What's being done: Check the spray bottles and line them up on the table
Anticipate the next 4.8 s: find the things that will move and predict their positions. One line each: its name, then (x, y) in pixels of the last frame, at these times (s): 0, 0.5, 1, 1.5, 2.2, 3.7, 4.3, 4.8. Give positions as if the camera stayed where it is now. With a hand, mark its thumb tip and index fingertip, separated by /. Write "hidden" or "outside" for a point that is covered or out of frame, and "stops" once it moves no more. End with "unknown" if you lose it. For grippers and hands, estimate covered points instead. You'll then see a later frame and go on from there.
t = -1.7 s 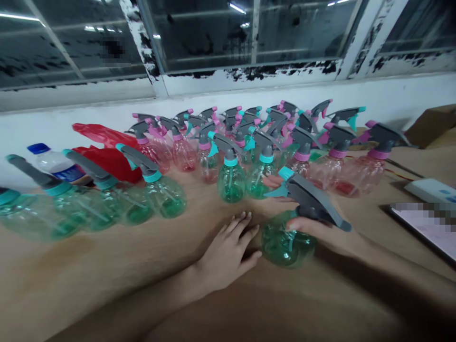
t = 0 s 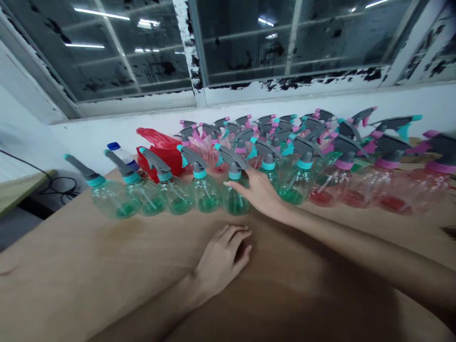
green spray bottle: (268, 172) (268, 172) (268, 172) (266, 175) (269, 185) (336, 230) (345, 209) (346, 209)
left hand: (248, 247)/(253, 236) (250, 252)/(250, 231) (250, 251)/(250, 231) (248, 248)/(250, 229) (250, 235)/(250, 216) (323, 283)/(306, 216) (307, 259)/(297, 225) (307, 258)/(296, 226)
right hand: (227, 182)/(234, 169) (227, 177)/(233, 163) (254, 187)/(255, 177) (265, 172)/(273, 165) (261, 185)/(273, 173) (329, 202)/(323, 201) (330, 189)/(321, 187) (330, 190)/(319, 185)

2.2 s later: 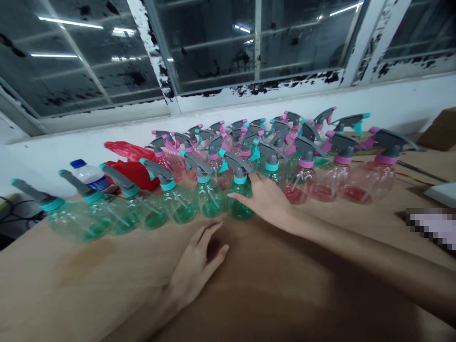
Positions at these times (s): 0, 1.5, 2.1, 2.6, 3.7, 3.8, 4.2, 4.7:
green spray bottle: (241, 192) (297, 233) (301, 212) stops
left hand: (224, 245)/(224, 226) (295, 285)/(277, 219) (281, 263)/(271, 228) stops
right hand: (231, 193)/(245, 180) (282, 209)/(280, 207) (288, 194)/(283, 192) (289, 194)/(281, 190) (292, 194)/(282, 187) (292, 194)/(281, 188) (290, 194)/(282, 186) (291, 194)/(285, 191)

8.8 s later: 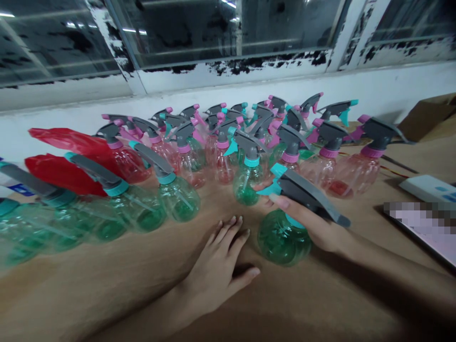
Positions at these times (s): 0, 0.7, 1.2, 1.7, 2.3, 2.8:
right hand: (272, 200)/(260, 189) (273, 197)/(268, 201) (274, 200)/(265, 197) (275, 200)/(269, 202) stops

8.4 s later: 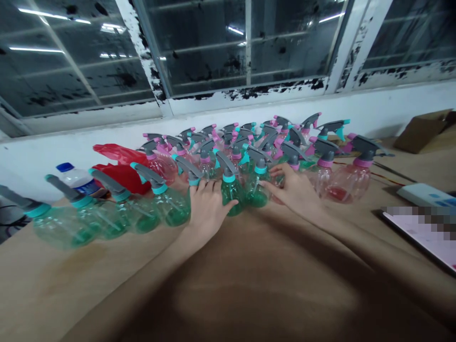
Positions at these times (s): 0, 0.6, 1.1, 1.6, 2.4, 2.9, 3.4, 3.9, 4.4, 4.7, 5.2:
green spray bottle: (259, 181) (259, 182) (274, 230) (299, 240) (294, 219) stops
left hand: (235, 199)/(223, 183) (237, 209)/(225, 186) (286, 264)/(264, 212) (312, 282)/(287, 224) (274, 255)/(264, 219) (274, 252)/(266, 223) stops
right hand: (262, 182)/(270, 172) (252, 190)/(268, 176) (275, 241)/(284, 217) (283, 224)/(276, 201) (280, 198)/(274, 193) (281, 200)/(273, 191) (283, 193)/(284, 201) (281, 200)/(278, 194) (282, 198)/(277, 193) (282, 197)/(282, 197) (281, 198)/(274, 193)

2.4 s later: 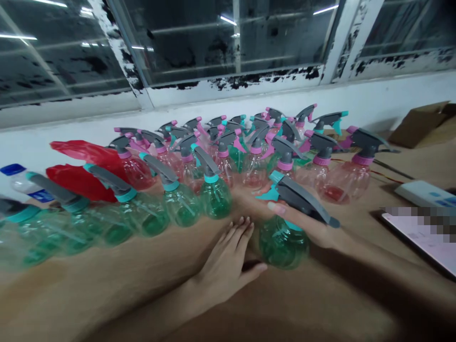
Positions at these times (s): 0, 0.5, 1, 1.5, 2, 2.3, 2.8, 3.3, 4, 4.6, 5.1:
right hand: (269, 208)/(262, 201) (271, 211)/(261, 198) (272, 204)/(274, 211) (271, 210)/(267, 202) (271, 208)/(266, 200) (271, 206)/(272, 206) (270, 207)/(263, 199) (270, 206)/(265, 205) unknown

